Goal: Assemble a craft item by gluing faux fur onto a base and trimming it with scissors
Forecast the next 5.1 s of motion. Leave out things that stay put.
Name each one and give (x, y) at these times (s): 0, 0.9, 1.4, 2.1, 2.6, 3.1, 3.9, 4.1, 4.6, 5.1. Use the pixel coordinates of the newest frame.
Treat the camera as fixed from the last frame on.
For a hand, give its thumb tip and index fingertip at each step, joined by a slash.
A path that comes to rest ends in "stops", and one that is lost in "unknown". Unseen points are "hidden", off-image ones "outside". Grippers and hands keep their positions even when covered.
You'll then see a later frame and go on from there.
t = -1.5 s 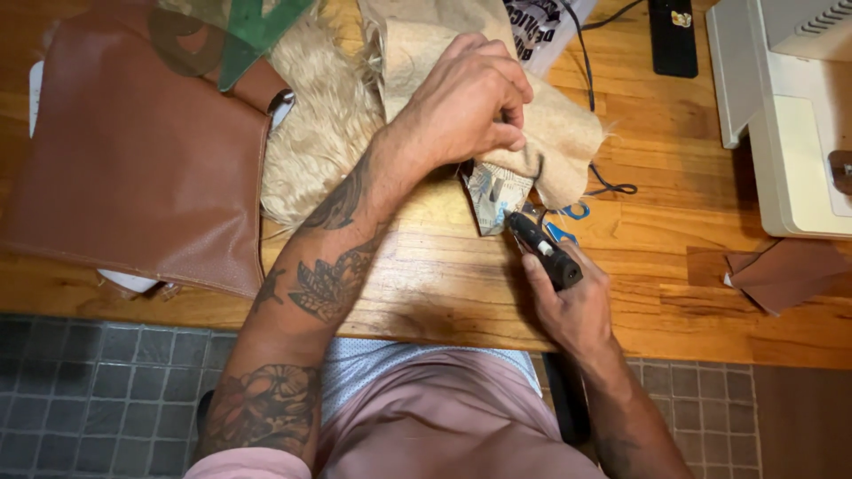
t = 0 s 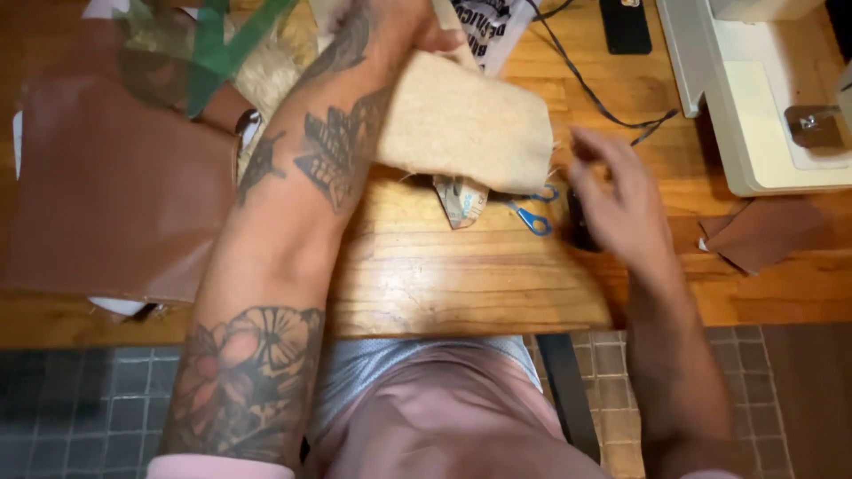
large beige faux fur piece with fabric backing: (453, 117) (442, 115) (427, 140) (423, 227) (410, 237) (409, 229) stops
left hand: (462, 39)/outside (470, 81)/(505, 39) (419, 69)/(446, 82) (453, 387)/(458, 409) (481, 228)/(491, 170) (445, 270)/(474, 210) (453, 273)/(474, 205) (450, 272)/(469, 204) (458, 277)/(464, 202) (463, 166)/(442, 90)
right hand: (573, 166)/(575, 130) (545, 42)/(561, 12) (474, 118)/(464, 80) (462, 169)/(459, 143) (479, 163)/(479, 150) (459, 157)/(461, 139) (459, 151)/(461, 137) (463, 150)/(465, 137) (460, 168)/(463, 137) (472, 136)/(453, 138)

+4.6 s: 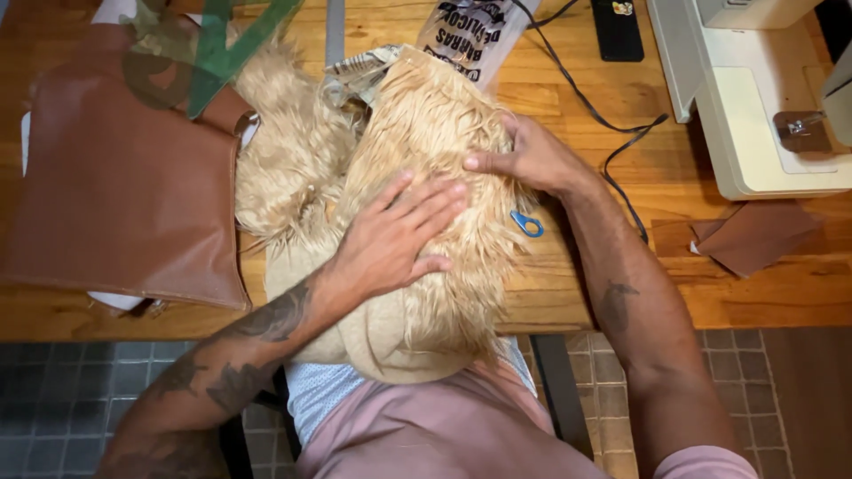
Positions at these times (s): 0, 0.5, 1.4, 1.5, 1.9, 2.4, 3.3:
left hand: (460, 273)/(467, 200) (467, 163)/(448, 88) (426, 188)/(363, 109) (422, 181)/(369, 111) (402, 122)/(345, 96) (407, 96)/(340, 45) (396, 93)/(356, 32)
right hand: (464, 165)/(467, 135) (476, 135)/(457, 136) (463, 166)/(457, 155) (475, 152)/(467, 145) (489, 145)/(480, 138) (508, 246)/(500, 247) (412, 159)/(415, 135)

